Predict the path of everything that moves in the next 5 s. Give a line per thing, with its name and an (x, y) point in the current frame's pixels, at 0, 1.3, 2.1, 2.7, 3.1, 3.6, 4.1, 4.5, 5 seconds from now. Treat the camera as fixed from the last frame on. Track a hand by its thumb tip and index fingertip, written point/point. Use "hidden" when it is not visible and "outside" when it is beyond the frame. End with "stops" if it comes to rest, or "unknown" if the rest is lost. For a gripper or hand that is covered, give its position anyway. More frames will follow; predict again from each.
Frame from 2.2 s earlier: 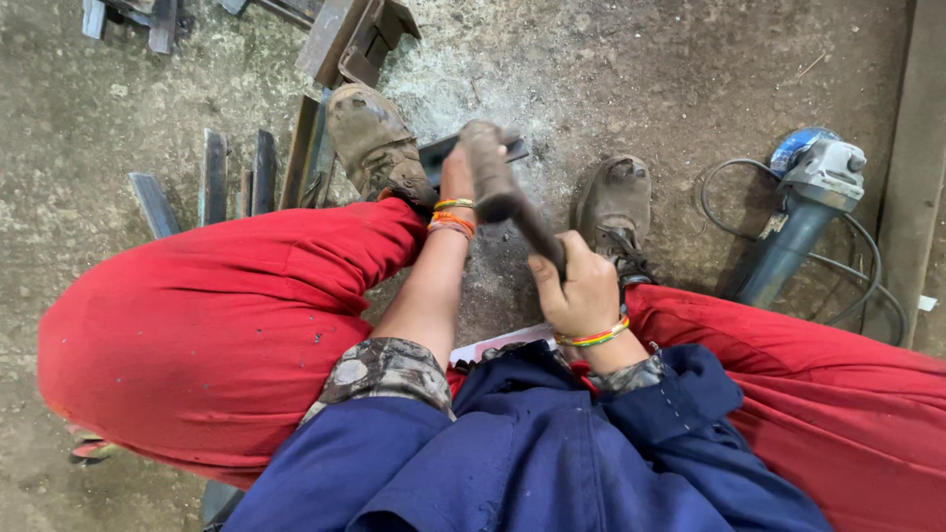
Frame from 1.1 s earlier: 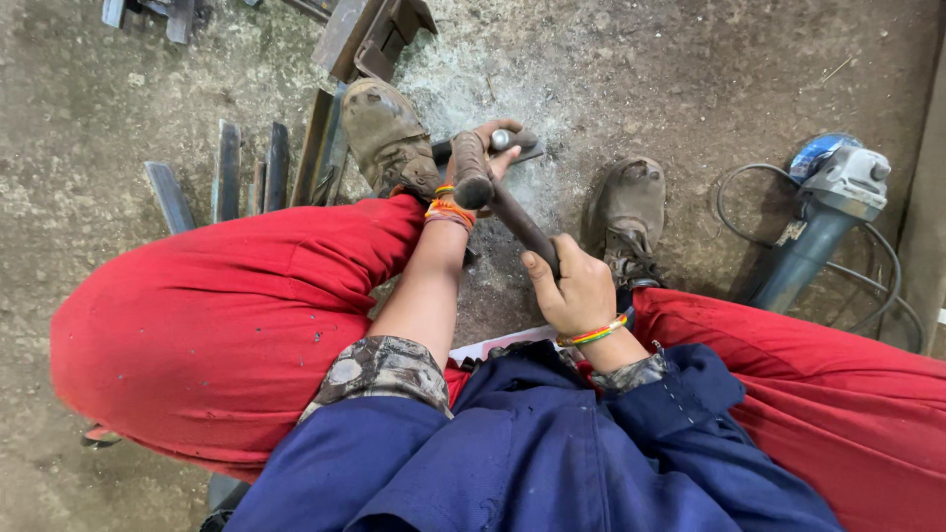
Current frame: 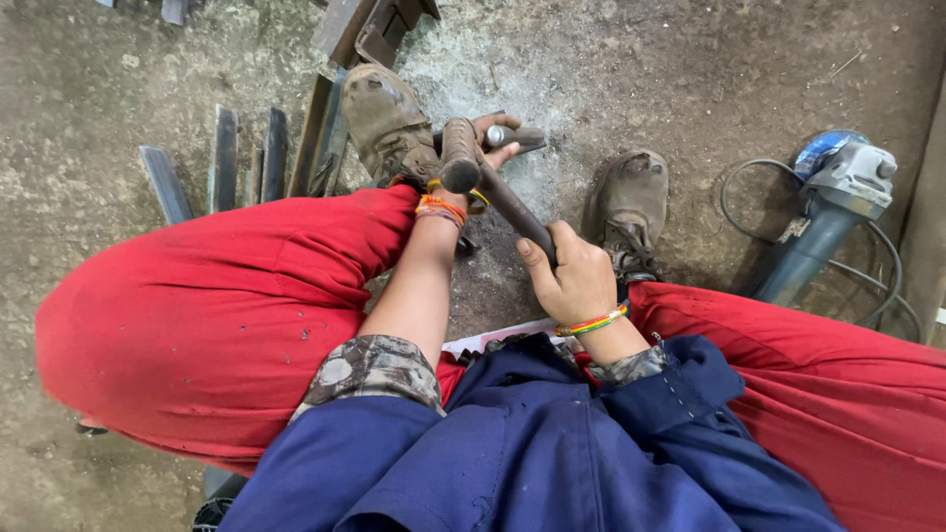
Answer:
steel hammer: (501, 198) (496, 194) (489, 156) (484, 191) (493, 188) (490, 202) (467, 236) (465, 244) (473, 214)
steel chisel: (510, 136) (501, 131) (488, 95) (517, 124) (512, 133) (507, 133) (509, 129) (509, 130) (500, 141)
left hand: (518, 151)/(517, 125) (474, 118)/(464, 122) (473, 104)/(462, 103) (513, 120)/(501, 113) (512, 135)/(502, 128) (513, 135)/(499, 126) (513, 135)/(501, 124) (510, 136)/(497, 124) (500, 150)/(487, 135)
right hand: (521, 242)/(544, 246) (518, 236)/(542, 243) (510, 203)/(536, 203) (501, 227)/(528, 219) (515, 227)/(543, 220) (511, 238)/(543, 234) (501, 252)/(533, 245) (502, 254)/(534, 248) (500, 247)/(534, 251)

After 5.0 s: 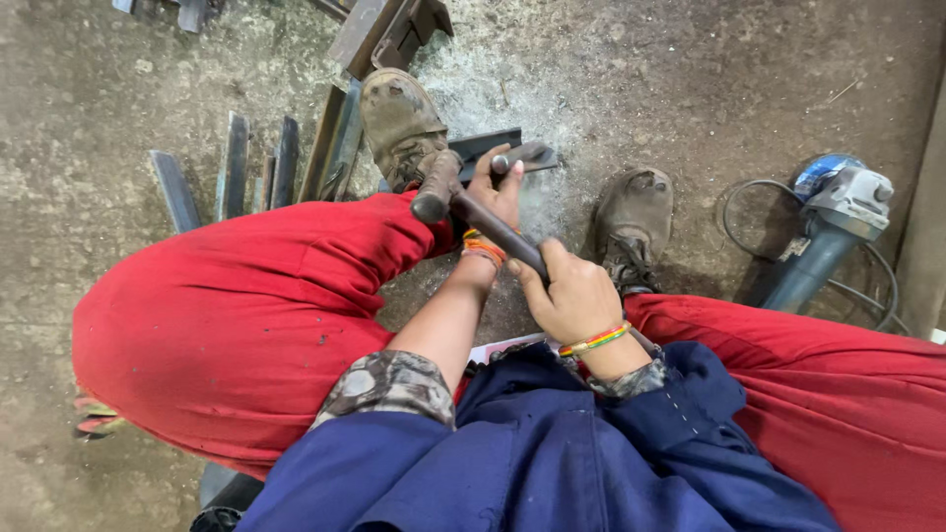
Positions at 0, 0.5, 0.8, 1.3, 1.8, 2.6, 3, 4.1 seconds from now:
steel hammer: (491, 228) (498, 225) (503, 225) (508, 224) (513, 218) (626, 152) (611, 176) (633, 140)
steel chisel: (519, 157) (524, 168) (529, 166) (483, 159) (506, 150) (507, 145) (523, 132) (512, 128)
left hand: (519, 166)/(507, 150) (530, 175)/(513, 167) (536, 175)/(514, 167) (502, 153)/(487, 155) (520, 147)/(495, 144) (524, 142)/(509, 126) (542, 131)/(527, 111) (528, 130)/(513, 113)
right hand: (516, 262)/(548, 268) (516, 261)/(546, 268) (518, 261)/(550, 270) (521, 259)/(551, 267) (523, 253)/(554, 263) (614, 202)/(607, 227) (592, 221)/(600, 235) (628, 187)/(615, 215)

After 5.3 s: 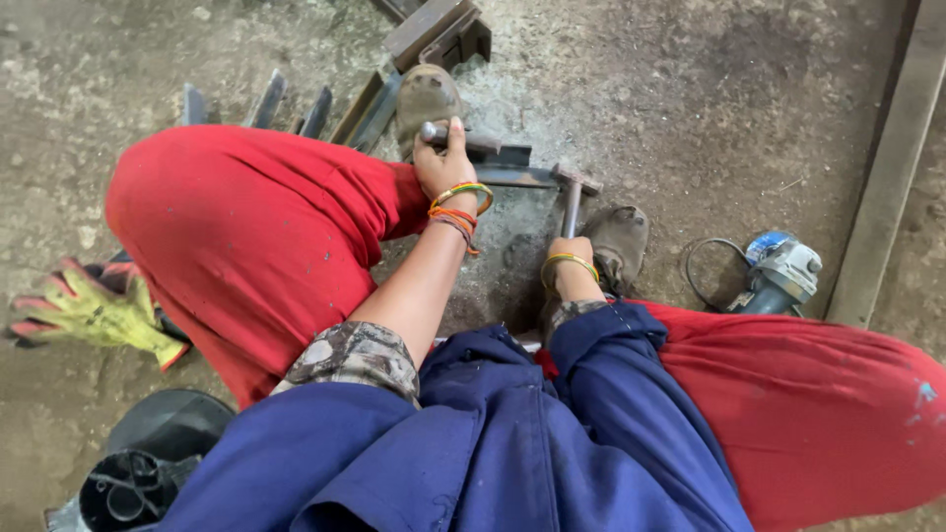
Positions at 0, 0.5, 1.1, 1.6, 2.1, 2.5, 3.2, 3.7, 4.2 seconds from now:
steel hammer: (571, 217) (581, 206) (584, 158) (584, 158) (584, 158) (584, 158) (584, 158) (560, 169) (606, 174)
steel chisel: (460, 140) (459, 141) (398, 106) (381, 95) (386, 114) (392, 114) (430, 101) (457, 130) (494, 143)
short blue-grey angle iron piece: (495, 167) (495, 167) (501, 168) (533, 95) (527, 147) (519, 155) (517, 138) stops
left hand: (455, 120)/(448, 128) (450, 121)/(442, 131) (378, 95)/(379, 104) (355, 87)/(356, 99) (354, 107)/(345, 134) (366, 106)/(360, 126) (412, 83)/(413, 92) (445, 109)/(445, 128) (488, 120)/(471, 132)
right hand: (558, 235)/(566, 248) (563, 212)/(574, 213) (528, 142)/(525, 158) (527, 110)/(542, 113) (515, 164)/(518, 161) (510, 171)/(511, 171) (564, 190)/(574, 202) (548, 180)/(542, 193) (586, 161)/(573, 179)

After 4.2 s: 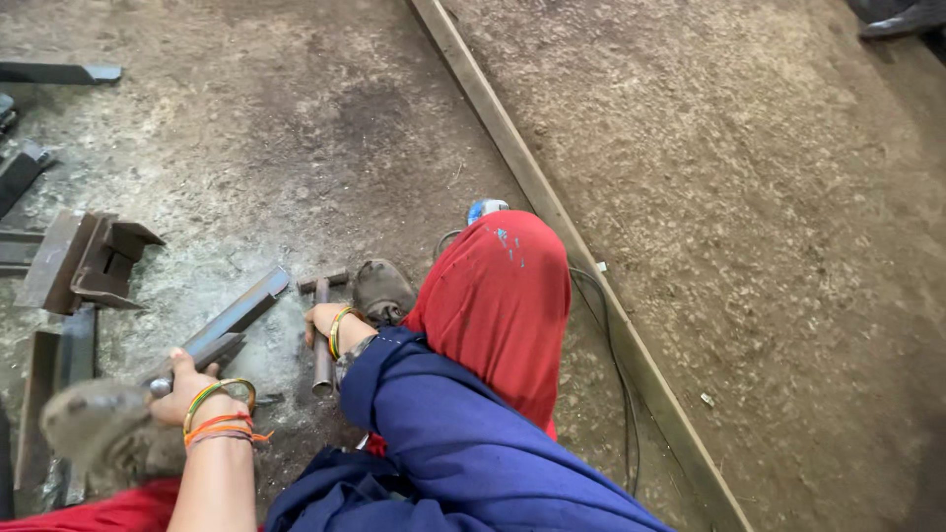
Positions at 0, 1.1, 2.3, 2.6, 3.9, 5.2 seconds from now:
steel hammer: (322, 318) (309, 342) (346, 361) stops
steel chisel: (197, 365) (190, 358) (143, 392) (157, 387) (339, 235) (422, 210)
left hand: (170, 352)/(160, 373) (188, 339)/(192, 353) (103, 392)/(118, 403) (128, 381)/(134, 403) (251, 384)/(202, 358) (224, 370)/(216, 364)
right hand: (300, 317)/(301, 338) (315, 331)/(326, 334) (278, 406)/(273, 387) (319, 396)/(314, 378) (313, 244)/(321, 229) (416, 202)/(413, 195)

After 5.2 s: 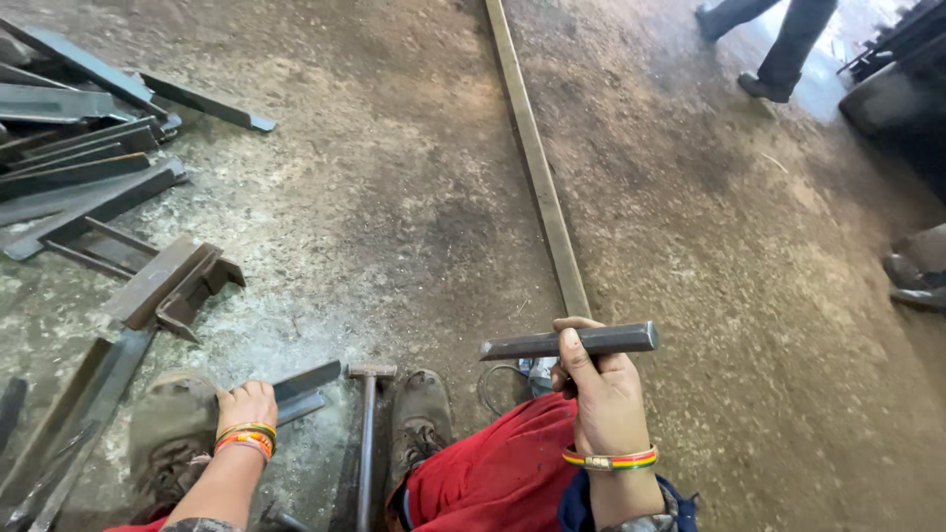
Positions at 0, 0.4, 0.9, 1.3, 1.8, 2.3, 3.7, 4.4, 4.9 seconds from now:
steel hammer: (367, 426) (367, 426) (367, 426) (367, 426) (367, 426) (367, 426) (367, 426) (378, 422) (387, 387)
steel chisel: (569, 343) (552, 345) (400, 402) (330, 425) (287, 470) (303, 455) (294, 452) (254, 431) (233, 395)
left hand: (263, 396)/(258, 386) (260, 412)/(252, 397) (346, 396)/(300, 352) (333, 442)/(330, 403) (295, 446)/(306, 451) (312, 431)/(322, 443) (287, 426)/(299, 435) (245, 410)/(256, 415) (231, 375)/(238, 381)
right hand: (570, 335)/(561, 324) (546, 342)/(542, 328) (379, 415)/(392, 389) (304, 454)/(325, 427) (679, 375)/(579, 286) (490, 335)/(397, 308) (214, 480)/(245, 362) (348, 436)/(366, 430) (369, 383)/(368, 392)

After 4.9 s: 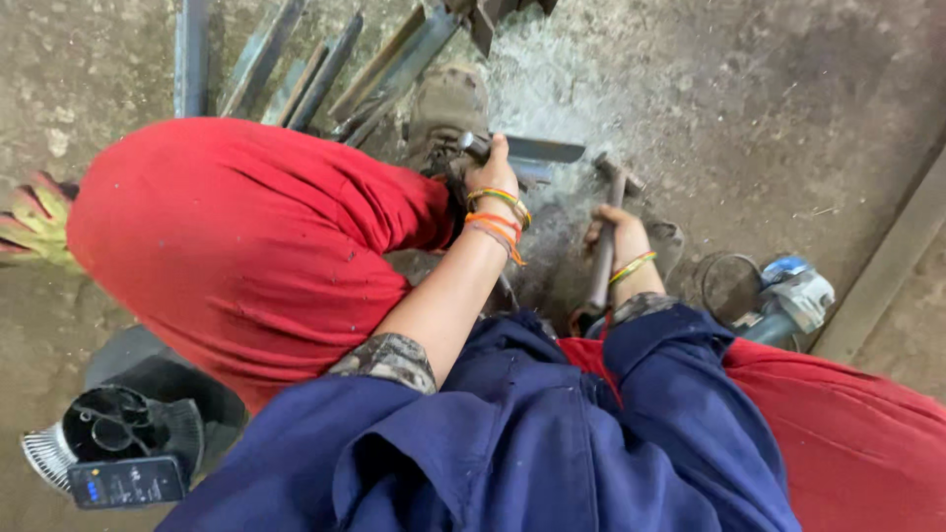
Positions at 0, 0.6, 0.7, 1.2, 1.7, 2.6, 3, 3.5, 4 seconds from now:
steel hammer: (609, 222) (620, 241) (617, 243) (615, 244) (620, 244) (646, 159) (502, 219) (501, 220) (501, 209)
steel chisel: (491, 154) (499, 171) (502, 170) (514, 171) (515, 158) (516, 163) (521, 174) stops
left hand: (498, 133)/(498, 144) (506, 160)/(499, 158) (505, 157)/(499, 160) (509, 148)/(502, 160) (518, 138)/(495, 150) (520, 149)/(502, 162) (521, 162)/(504, 167) stops
right hand: (602, 207)/(597, 215) (624, 220)/(622, 223) (621, 222)/(621, 225) (618, 225)/(616, 230) (619, 227)/(616, 233) (633, 197)/(650, 199) (533, 235)/(555, 223) (531, 237)/(550, 229) (539, 226)/(556, 213)

